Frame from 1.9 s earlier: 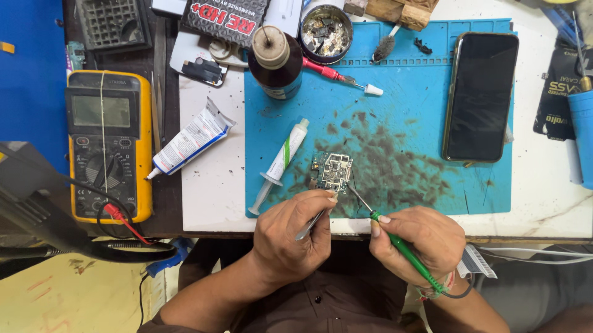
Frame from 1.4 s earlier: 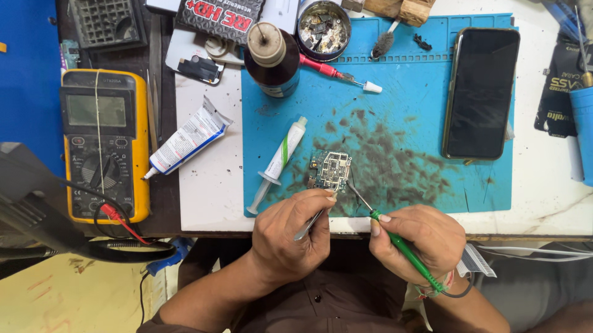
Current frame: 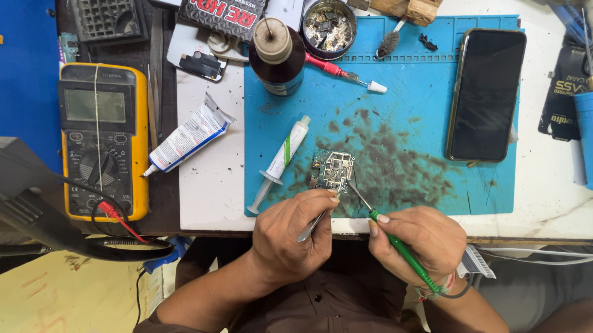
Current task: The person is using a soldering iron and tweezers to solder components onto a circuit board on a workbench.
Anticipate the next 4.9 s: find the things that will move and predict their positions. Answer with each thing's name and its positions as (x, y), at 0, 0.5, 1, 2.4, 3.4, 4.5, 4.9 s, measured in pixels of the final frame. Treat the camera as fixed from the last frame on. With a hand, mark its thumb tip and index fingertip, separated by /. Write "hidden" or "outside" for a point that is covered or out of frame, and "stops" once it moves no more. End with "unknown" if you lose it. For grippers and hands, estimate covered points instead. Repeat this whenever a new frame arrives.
green soldering iron: (395, 241) (398, 241) (393, 242) (393, 241) (379, 185) (400, 233) (392, 251)
metal tweezers: (311, 226) (311, 225) (311, 225) (312, 224) (282, 201) (301, 242) (303, 250)
small circuit board: (335, 171) (334, 171) (333, 171) (334, 171) (326, 156) (340, 174) (340, 176)
left hand: (331, 208)/(329, 198) (330, 207)/(329, 197) (332, 206)/(329, 196) (332, 206)/(331, 196) (313, 190)/(302, 181) (320, 215)/(323, 208) (318, 217)/(322, 210)
right hand: (375, 220)/(384, 218) (376, 221)/(387, 219) (372, 222)/(381, 219) (372, 222)/(382, 217) (347, 188)/(359, 144) (383, 215)/(389, 205) (374, 230)/(385, 226)

